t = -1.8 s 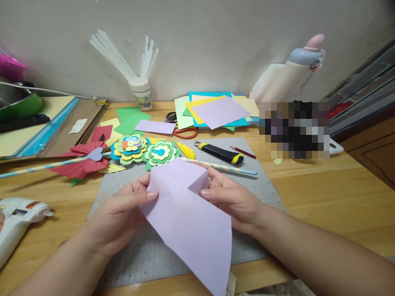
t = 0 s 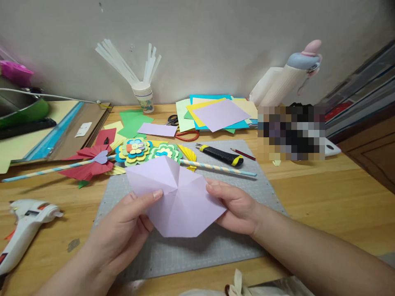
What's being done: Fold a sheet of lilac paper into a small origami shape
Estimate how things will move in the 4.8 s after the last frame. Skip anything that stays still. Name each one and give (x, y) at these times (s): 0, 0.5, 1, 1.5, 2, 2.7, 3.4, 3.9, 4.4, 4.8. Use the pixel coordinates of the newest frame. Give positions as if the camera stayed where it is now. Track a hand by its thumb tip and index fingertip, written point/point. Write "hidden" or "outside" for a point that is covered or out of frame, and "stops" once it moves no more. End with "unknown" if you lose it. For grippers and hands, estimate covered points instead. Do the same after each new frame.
creased lilac origami paper: (178, 200) (184, 203) (188, 212) (186, 212) (180, 203) (172, 210) (177, 198) (176, 207) (174, 209) (177, 213)
left hand: (168, 191)/(168, 174) (171, 195)/(173, 176) (174, 196)/(178, 177) (179, 199)/(183, 183) (179, 201)/(184, 187) (173, 193)/(178, 183) (172, 204)/(182, 181) (160, 215)/(168, 191) (165, 211)/(181, 195) (168, 208)/(181, 190)
right hand: (205, 190)/(188, 184) (206, 186)/(192, 191) (213, 218)/(181, 201) (204, 222)/(182, 200) (193, 204)/(191, 177) (191, 218)/(194, 165) (191, 223)/(191, 171) (194, 223)/(187, 176) (194, 222)/(189, 171) (200, 203)/(196, 168)

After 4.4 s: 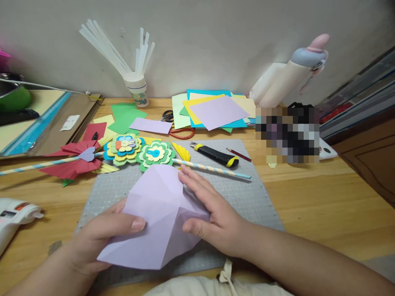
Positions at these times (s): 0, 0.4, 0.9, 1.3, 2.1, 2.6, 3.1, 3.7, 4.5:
creased lilac origami paper: (159, 217) (164, 220) (169, 219) (181, 219) (177, 204) (170, 217) (176, 214) (180, 215) (181, 211)
left hand: (149, 221)/(169, 200) (153, 216)/(170, 193) (160, 217)/(176, 204) (175, 216)/(186, 202) (184, 223)/(185, 207) (166, 234)/(161, 185) (174, 237)/(164, 218) (175, 239)/(177, 219) (166, 217)/(164, 208)
right hand: (180, 231)/(178, 175) (189, 210)/(188, 171) (193, 202)/(175, 181) (189, 198)/(182, 177) (194, 218)/(191, 192) (193, 229)/(179, 206) (192, 221)/(180, 193) (190, 222)/(181, 203) (188, 215)/(195, 202)

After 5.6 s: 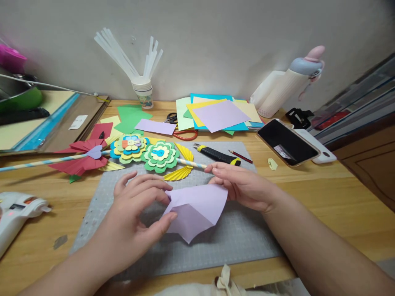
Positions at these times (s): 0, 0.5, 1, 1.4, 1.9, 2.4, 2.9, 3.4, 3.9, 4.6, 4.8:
creased lilac origami paper: (194, 210) (197, 204) (193, 211) (186, 206) (185, 218) (184, 208) (183, 205) (184, 216) (183, 205) (183, 212) (183, 214)
left hand: (169, 210)/(167, 206) (165, 208)/(164, 206) (170, 215)/(172, 215) (169, 213)/(172, 212) (168, 210)/(171, 209) (170, 214)/(174, 213) (171, 212)/(174, 205) (174, 208)/(174, 208) (169, 207)/(174, 208) (171, 214)/(176, 218) (171, 213)/(175, 217)
right hand: (210, 169)/(206, 173) (220, 193)/(191, 164) (202, 211)/(187, 164) (191, 208)/(187, 169) (196, 224)/(192, 209) (194, 219)/(198, 215) (190, 214)/(194, 209) (190, 212)/(191, 210) (190, 213)/(191, 211) (191, 214)/(190, 213) (192, 215)/(192, 215)

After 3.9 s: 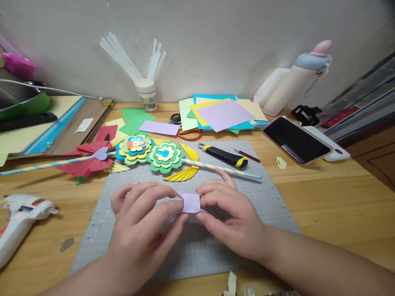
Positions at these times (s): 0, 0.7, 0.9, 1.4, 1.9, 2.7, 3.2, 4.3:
creased lilac origami paper: (191, 205) (191, 212) (191, 214) (190, 215) (187, 212) (188, 213) (190, 216) (189, 221)
left hand: (176, 207)/(182, 208) (179, 215)/(185, 218) (179, 214)/(183, 218) (178, 213)/(180, 220) (177, 213)/(175, 223) (179, 214)/(177, 227) (172, 210)/(179, 208) (175, 213)/(179, 203)
right hand: (198, 213)/(200, 211) (200, 215)/(199, 213) (201, 215)/(202, 215) (199, 214)/(200, 215) (199, 214)/(198, 214) (200, 214)/(202, 219) (201, 214)/(199, 217) (202, 219)/(200, 222)

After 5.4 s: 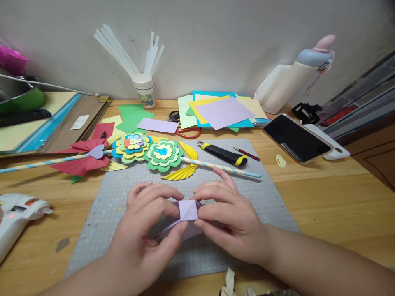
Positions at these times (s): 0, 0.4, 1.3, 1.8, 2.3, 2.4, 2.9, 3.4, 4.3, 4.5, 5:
left hand: (178, 216)/(178, 223) (176, 219)/(187, 210) (180, 221)/(180, 218) (181, 217)/(179, 220) (186, 220)/(184, 219) (187, 222)/(184, 223) (182, 222)/(186, 228) (186, 220)/(189, 222) (178, 219)/(187, 220) stops
right hand: (199, 218)/(199, 224) (200, 217)/(198, 221) (199, 219)/(198, 223) (199, 219)/(198, 219) (199, 219)/(199, 221) (201, 218)/(199, 223) (201, 227)/(196, 223) (203, 223)/(198, 226) (199, 216)/(198, 220) stops

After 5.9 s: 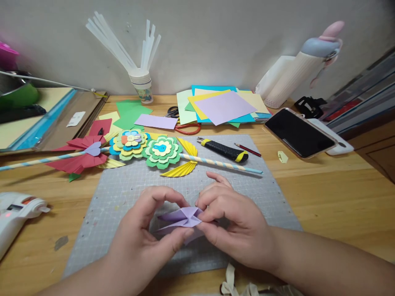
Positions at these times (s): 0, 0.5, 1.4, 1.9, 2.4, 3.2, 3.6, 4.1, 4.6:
creased lilac origami paper: (186, 220) (187, 223) (189, 232) (190, 228) (190, 236) (191, 227) (192, 225) (191, 229) (192, 235)
left hand: (187, 223)/(182, 203) (193, 225)/(193, 225) (186, 218)/(187, 224) (190, 223)/(189, 227) (189, 222)/(188, 222) (180, 218)/(181, 224) (186, 217)/(187, 224) (184, 217)/(187, 228) (186, 219)/(186, 220)
right hand: (200, 221)/(204, 229) (193, 225)/(192, 218) (198, 221)/(198, 227) (194, 222)/(195, 227) (198, 219)/(200, 227) (198, 217)/(195, 224) (198, 220)/(194, 224) (197, 226)/(192, 225) (199, 220)/(195, 228)

